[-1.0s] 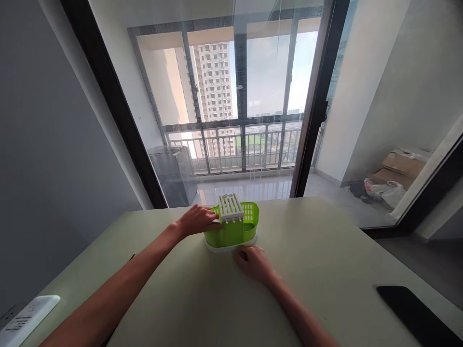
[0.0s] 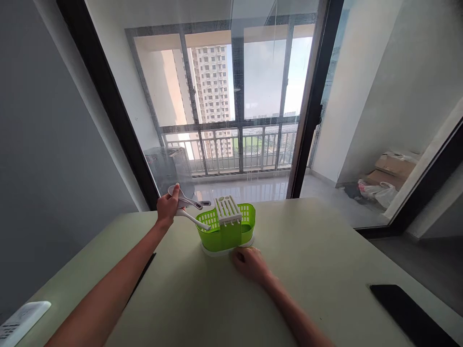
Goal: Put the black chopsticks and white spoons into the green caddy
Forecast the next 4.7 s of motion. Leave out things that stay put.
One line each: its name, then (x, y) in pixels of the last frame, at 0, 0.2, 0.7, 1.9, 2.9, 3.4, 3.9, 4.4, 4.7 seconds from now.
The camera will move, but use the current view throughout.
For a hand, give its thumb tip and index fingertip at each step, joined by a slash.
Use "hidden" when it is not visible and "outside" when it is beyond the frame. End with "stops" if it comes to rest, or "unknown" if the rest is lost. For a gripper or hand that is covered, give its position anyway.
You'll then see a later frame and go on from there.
green utensil caddy: (227, 228) (227, 228) (227, 228) (227, 228) (223, 228) (166, 226) (155, 227) stops
bunch of white spoons: (187, 206) (176, 220) (155, 277) (146, 289) stops
left hand: (181, 186)/(180, 201) (174, 197)/(172, 212) (177, 248)/(160, 261) (173, 259)/(154, 269) (232, 232)/(231, 213) (164, 217)/(160, 209) (181, 236)/(178, 225) (244, 256)/(252, 257) (243, 262)/(253, 263)
right hand: (236, 255)/(241, 265) (237, 256)/(241, 265) (236, 257)/(241, 267) (237, 257)/(241, 267) (236, 257)/(240, 267) (235, 256)/(241, 268) (233, 256)/(240, 268) (235, 273)/(232, 276) (230, 283)/(225, 282)

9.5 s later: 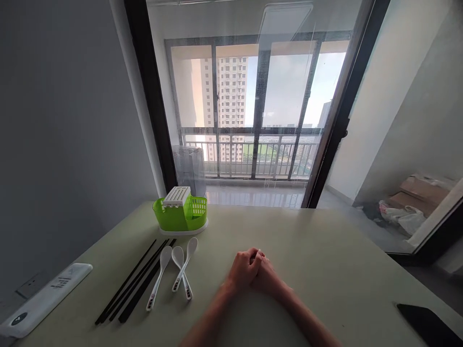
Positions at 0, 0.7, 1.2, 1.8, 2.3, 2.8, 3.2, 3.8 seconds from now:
bunch of black chopsticks: (137, 280) (137, 280) (140, 275) (134, 285) (133, 269) (188, 263) (251, 256) (241, 283)
left hand: (261, 253)/(268, 258) (260, 255)/(266, 258) (144, 274)/(131, 265) (146, 275)/(137, 283) (129, 282)/(133, 279) unknown
right hand: (249, 272)/(245, 270) (248, 271)/(245, 273) (244, 267)/(253, 276) (244, 266)/(252, 276) (243, 264)/(250, 274) (242, 261)/(247, 272) (239, 252)/(235, 236) (233, 252)/(233, 258)

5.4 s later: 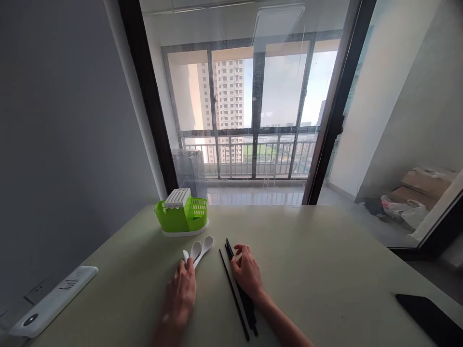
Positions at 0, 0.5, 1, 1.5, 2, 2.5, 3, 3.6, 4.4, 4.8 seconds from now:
bunch of white spoons: (194, 258) (199, 259) (201, 253) (237, 247) (233, 248) (233, 247) (234, 254) (230, 260) (227, 261) (228, 263)
left hand: (189, 269)/(193, 262) (192, 269)/(197, 264) (197, 266)/(201, 260) (241, 257)/(237, 255) (227, 244)/(234, 255) (230, 254)/(235, 264) (228, 248)/(221, 244) (219, 242)/(217, 249) (211, 241)/(221, 245) (215, 244)/(227, 248)
right hand: (236, 259)/(234, 251) (237, 259)/(233, 250) (229, 257)/(227, 253) (246, 238)/(238, 248) (237, 242)/(234, 256) (234, 246)/(234, 260) (238, 242)/(240, 257) (236, 245)/(239, 260) (231, 249)/(234, 265) (229, 253)/(232, 269)

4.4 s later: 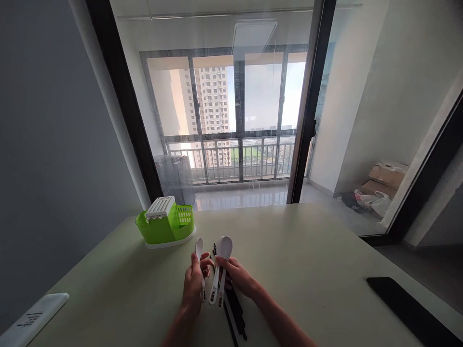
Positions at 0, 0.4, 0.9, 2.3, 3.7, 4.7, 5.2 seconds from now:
bunch of white spoons: (215, 270) (216, 272) (221, 274) (216, 274) (242, 269) stops
left hand: (197, 251)/(208, 254) (202, 253)/(215, 256) (217, 255)/(231, 259) (207, 252)/(221, 253) (231, 251)/(256, 253) (238, 255)/(250, 270) (240, 256)/(245, 272)
right hand: (218, 257)/(222, 273) (216, 261)/(220, 278) (216, 265)/(224, 280) (212, 268)/(214, 277) (238, 268)/(248, 286) (243, 265)/(246, 279) (242, 267)/(247, 283)

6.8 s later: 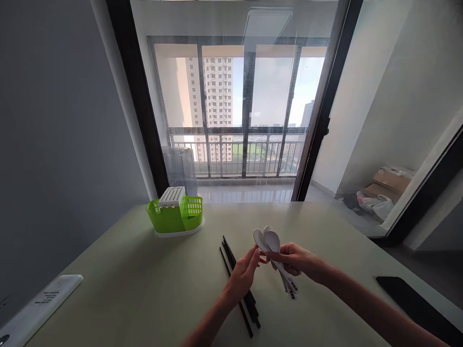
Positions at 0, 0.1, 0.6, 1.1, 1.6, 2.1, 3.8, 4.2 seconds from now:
green utensil caddy: (176, 214) (176, 214) (176, 214) (176, 214) (176, 214) (180, 212) (245, 209) (248, 210)
bunch of white spoons: (275, 258) (278, 261) (287, 274) (292, 274) (292, 269) (291, 271) (303, 271) (303, 271)
left hand: (261, 252)/(271, 247) (263, 253)/(274, 252) (259, 257)/(259, 248) (259, 261)/(262, 255) (255, 259)/(258, 255) (177, 201)/(178, 198) (252, 201)/(242, 192) (211, 222)/(212, 214)
right hand: (268, 254)/(272, 269) (271, 256)/(273, 270) (278, 278)/(286, 287) (282, 276)/(296, 284) (287, 270)/(291, 273) (287, 269)/(293, 274) (274, 309)/(270, 300) unknown

